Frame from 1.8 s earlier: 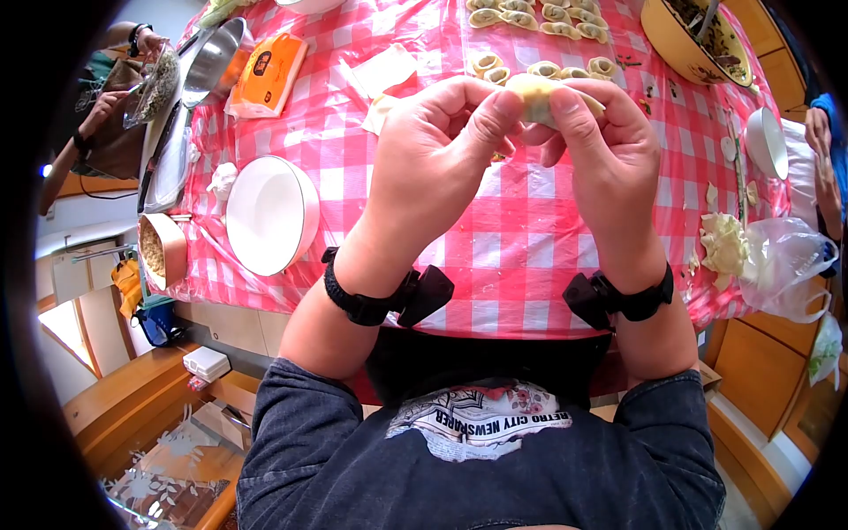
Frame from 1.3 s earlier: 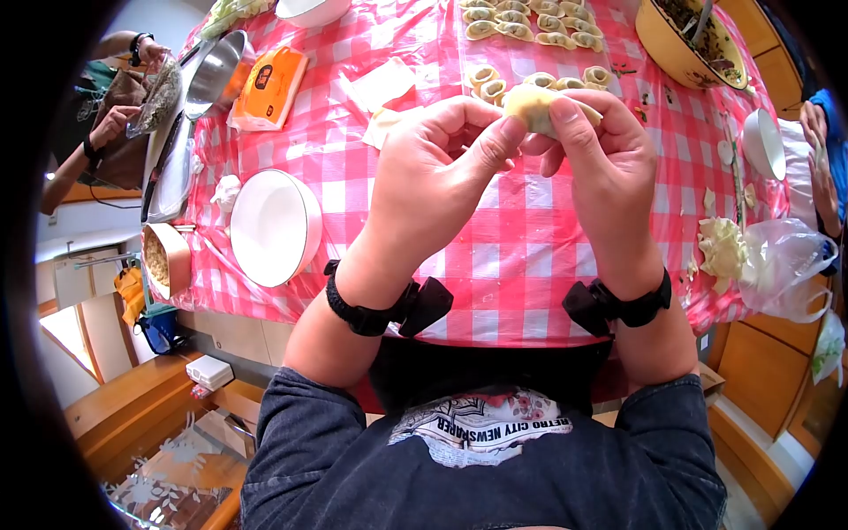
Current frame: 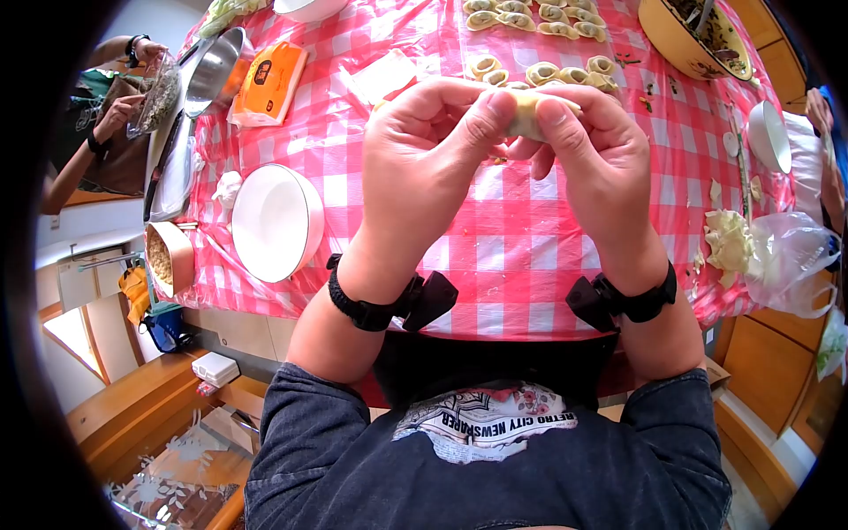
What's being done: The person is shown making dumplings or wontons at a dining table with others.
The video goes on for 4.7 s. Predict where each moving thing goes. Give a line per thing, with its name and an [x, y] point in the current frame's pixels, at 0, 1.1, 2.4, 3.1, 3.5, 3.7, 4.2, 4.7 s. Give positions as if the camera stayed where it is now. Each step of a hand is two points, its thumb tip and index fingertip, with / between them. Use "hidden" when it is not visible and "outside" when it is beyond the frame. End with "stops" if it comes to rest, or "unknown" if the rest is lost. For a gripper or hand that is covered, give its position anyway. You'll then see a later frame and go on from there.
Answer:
pale yellow filled wonton: [526, 114] [522, 97] [520, 110] [534, 97] [536, 100] [524, 81] [525, 85] [526, 97]
left hand: [504, 102]/[505, 96] [482, 80]/[489, 79] [487, 90]/[481, 83] [499, 92]/[499, 102] [509, 103]/[512, 110] [488, 82]/[494, 94] [493, 89]/[498, 93] [501, 96]/[503, 87]
right hand: [554, 100]/[529, 93] [565, 90]/[546, 100] [558, 93]/[535, 96] [575, 88]/[546, 85] [574, 88]/[545, 85] [566, 90]/[544, 94] [563, 89]/[546, 101] [553, 97]/[539, 94]

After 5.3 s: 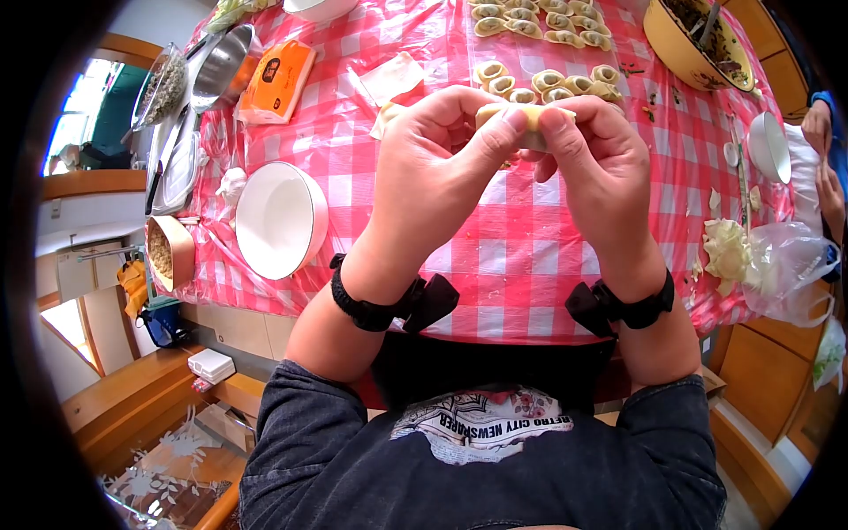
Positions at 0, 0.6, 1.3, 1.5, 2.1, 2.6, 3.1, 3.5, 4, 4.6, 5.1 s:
pale yellow filled wonton: [530, 125] [529, 116] [530, 102] [528, 102] [528, 103] [559, 93] [542, 97] [541, 100] stops
left hand: [517, 111]/[519, 113] [498, 84]/[517, 100] [493, 88]/[498, 92] [491, 90]/[494, 88] [491, 93]/[497, 95] [535, 133]/[537, 74] [503, 113]/[498, 72] [508, 116]/[501, 83] [504, 117]/[500, 91] [499, 107]/[501, 86] [495, 107]/[500, 91]
right hand: [550, 114]/[537, 112] [569, 105]/[548, 102] [567, 101]/[548, 101] [564, 102]/[547, 103] [564, 102]/[548, 102] [605, 91]/[574, 86] [571, 132]/[571, 81] [566, 135]/[567, 101] [578, 131]/[573, 102] [588, 120]/[588, 99] [583, 116]/[585, 99]

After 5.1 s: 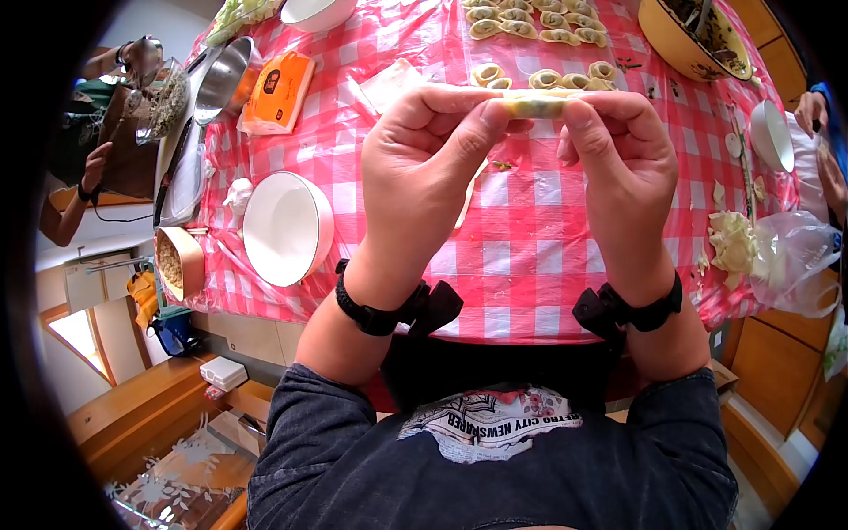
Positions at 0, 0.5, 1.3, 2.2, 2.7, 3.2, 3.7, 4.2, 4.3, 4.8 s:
pale yellow filled wonton: [534, 105] [553, 123] [544, 137] [534, 134] [532, 135] [530, 135] [518, 137] [509, 133] [508, 127] [504, 116]
left hand: [487, 110]/[492, 95] [510, 127]/[536, 94] [530, 174]/[550, 148] [519, 152]/[527, 132] [519, 152]/[528, 131] [518, 151]/[522, 130] [513, 147]/[515, 133] [491, 132]/[502, 120] [489, 126]/[503, 116] [485, 115]/[498, 106]
right hand: [575, 114]/[577, 96] [589, 96]/[571, 91] [560, 109]/[539, 102] [553, 120]/[551, 102] [550, 119]/[550, 103] [537, 129]/[541, 114] [529, 140]/[524, 125] [520, 141]/[508, 118] [522, 139]/[507, 116] [523, 162]/[519, 95]

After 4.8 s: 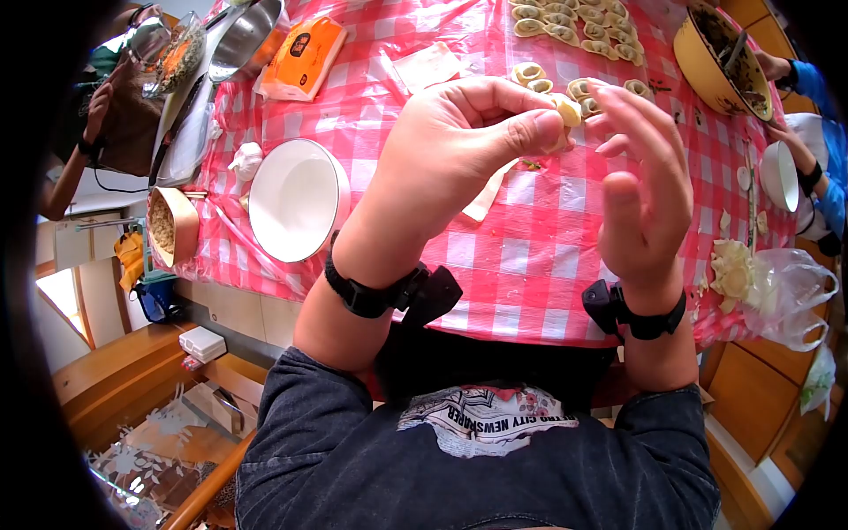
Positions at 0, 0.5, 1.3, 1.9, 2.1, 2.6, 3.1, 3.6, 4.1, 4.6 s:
pale yellow filled wonton: [566, 119] [573, 128] [578, 130] [577, 130] [575, 130] [574, 129] [576, 126] [577, 126] [578, 127] [554, 100]
left hand: [552, 116]/[558, 109] [559, 128]/[563, 117] [563, 130]/[566, 119] [563, 132]/[564, 121] [563, 131]/[564, 121] [556, 130]/[563, 119] stops
right hand: [584, 169]/[592, 104] [600, 136]/[592, 117] [597, 137]/[593, 112] [597, 137]/[595, 115] [595, 137]/[593, 115] [592, 137]/[591, 114] [594, 136]/[591, 112] [596, 135]/[594, 111] [597, 136]/[593, 113] [643, 125]/[614, 104]

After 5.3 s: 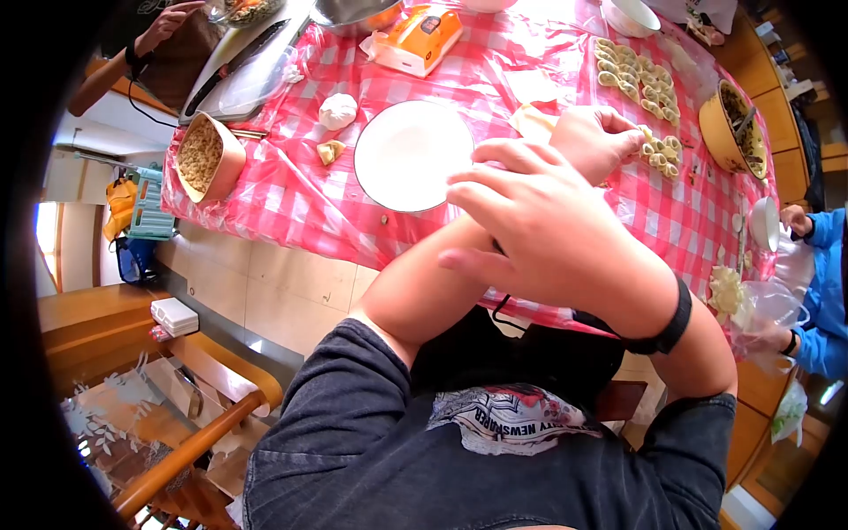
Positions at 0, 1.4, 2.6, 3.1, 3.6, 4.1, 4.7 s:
left hand: [642, 132]/[636, 133] [647, 135]/[642, 136] [651, 138]/[646, 139] [649, 138]/[648, 137] [643, 134]/[647, 128] [649, 136]/[652, 125] [642, 130]/[648, 121]
right hand: [450, 246]/[465, 193] [750, 150]/[696, 122] [707, 187]/[681, 156] [681, 173]/[670, 152] [667, 170]/[663, 146] stops

